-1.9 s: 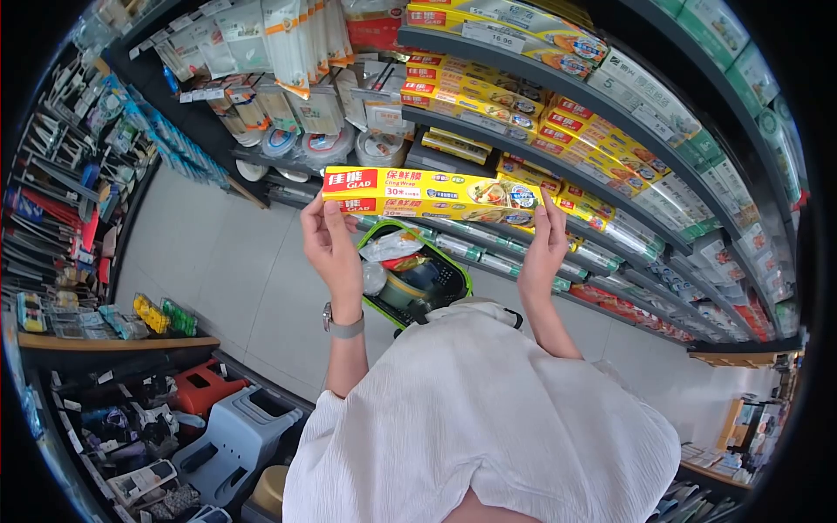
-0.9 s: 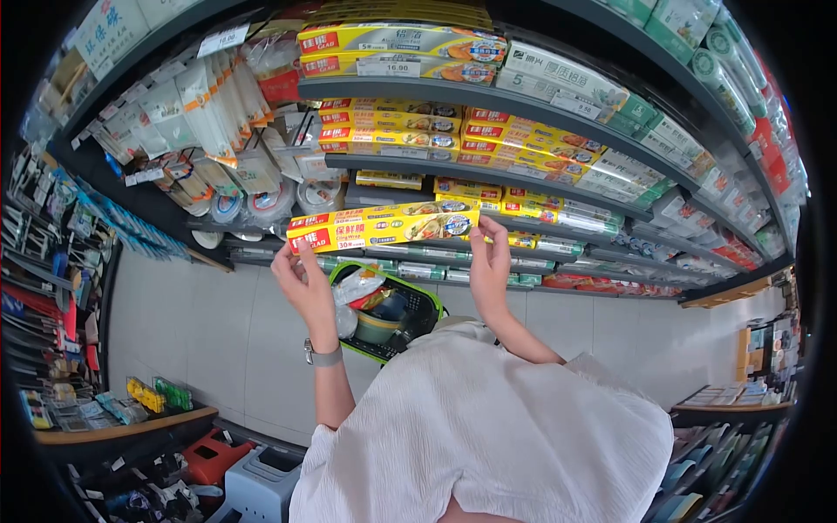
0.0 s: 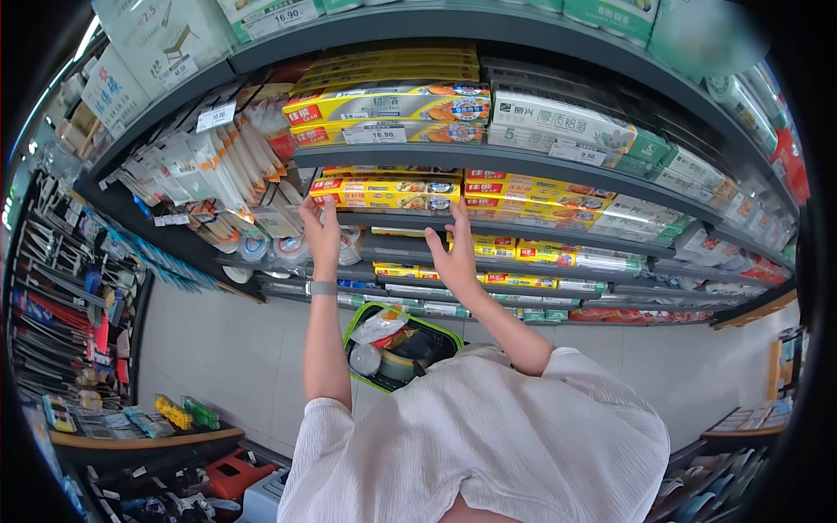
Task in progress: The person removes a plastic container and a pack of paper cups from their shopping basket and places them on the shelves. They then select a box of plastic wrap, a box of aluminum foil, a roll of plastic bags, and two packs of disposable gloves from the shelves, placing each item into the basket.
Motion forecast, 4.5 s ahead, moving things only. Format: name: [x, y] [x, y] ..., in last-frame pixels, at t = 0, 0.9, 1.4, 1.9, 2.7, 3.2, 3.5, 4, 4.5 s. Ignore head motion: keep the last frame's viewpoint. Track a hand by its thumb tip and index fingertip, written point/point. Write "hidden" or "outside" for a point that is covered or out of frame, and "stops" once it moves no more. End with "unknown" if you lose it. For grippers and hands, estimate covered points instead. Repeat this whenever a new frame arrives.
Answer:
left hand: [328, 198]/[315, 194] [347, 195]/[320, 191] [346, 214]/[318, 207] [396, 458]/[388, 461] [361, 426]/[365, 427] [388, 464]/[388, 470] [385, 450]/[387, 457] [382, 435]/[384, 440] [367, 416]/[368, 420]
right hand: [430, 230]/[455, 201] [413, 242]/[441, 200] [414, 269]/[426, 230] [546, 395]/[550, 395] [486, 362]/[493, 362] [484, 377]/[491, 381] [456, 353]/[464, 353] [457, 337]/[464, 340] [452, 321]/[458, 326]

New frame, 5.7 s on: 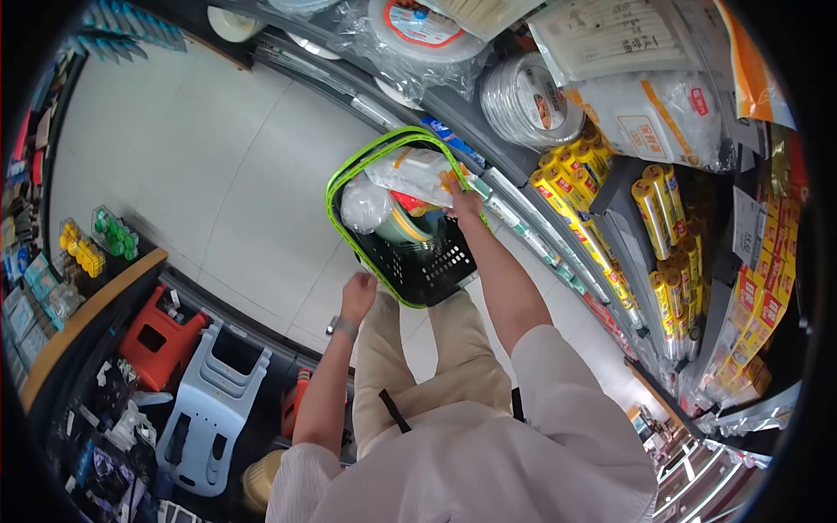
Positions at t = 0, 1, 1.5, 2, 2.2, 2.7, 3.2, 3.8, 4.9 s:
white and orange pack of food covers: [415, 175] [455, 223] [674, 514] hidden hidden hidden hidden hidden hidden
left hand: [374, 275]/[370, 278] [425, 263]/[421, 252] [471, 419]/[466, 393] [567, 508]/[557, 477] outside unknown
right hand: [448, 178]/[453, 196] [465, 265]/[438, 299] [587, 334]/[594, 285] [669, 447]/[683, 369] [667, 475]/[700, 398] [648, 513]/[706, 437] unknown

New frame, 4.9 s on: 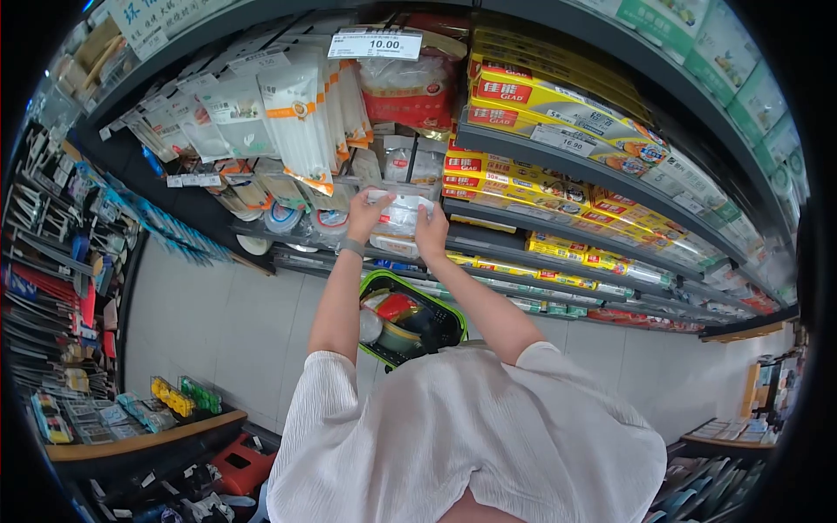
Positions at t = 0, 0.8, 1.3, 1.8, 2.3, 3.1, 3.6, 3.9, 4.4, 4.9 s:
white and orange pack of food covers: [398, 218] [397, 219] [400, 219] [400, 214] [406, 218] [403, 222] [402, 222] [403, 217] [410, 198] [416, 208]
left hand: [393, 197]/[389, 196] [390, 191]/[386, 186] [390, 192]/[388, 186] [388, 186]/[389, 183] [393, 192]/[394, 185] [398, 185]/[393, 181] [397, 188]/[394, 182] [398, 182]/[395, 178] [403, 160]/[394, 161] [380, 279]/[369, 275]
right hand: [421, 205]/[426, 205] [425, 200]/[428, 197] [426, 198]/[428, 197] [423, 197]/[433, 191] [427, 201]/[435, 203] [429, 193]/[435, 197] [429, 192]/[435, 198] [434, 185]/[441, 191] [429, 172]/[445, 180] [423, 271]/[431, 253]

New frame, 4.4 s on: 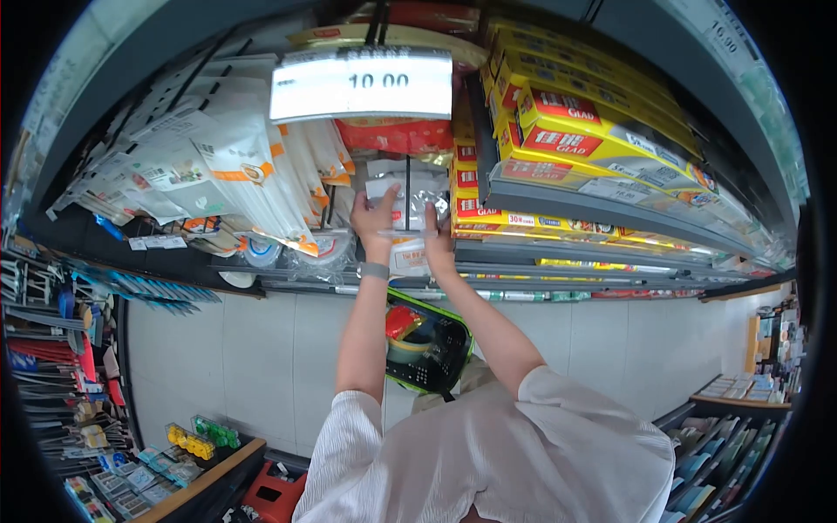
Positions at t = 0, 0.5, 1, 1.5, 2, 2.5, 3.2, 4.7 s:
red and gold pack of disposable gloves: [403, 322] [403, 322] [403, 322] [403, 322] [396, 324] [425, 362] [392, 366] [399, 173]
left hand: [395, 189]/[382, 189] [384, 319]/[371, 314] [415, 418]/[418, 421] [401, 353]/[400, 357] [398, 334]/[393, 336] [430, 387]/[430, 384] [344, 363]/[340, 361] [325, 95]/[324, 67]
right hand: [429, 205]/[446, 204] [433, 314]/[440, 294] [449, 386]/[455, 385] [420, 347]/[422, 349] [419, 320]/[428, 316] [424, 350]/[427, 351] [423, 358]/[439, 310] [433, 92]/[431, 70]

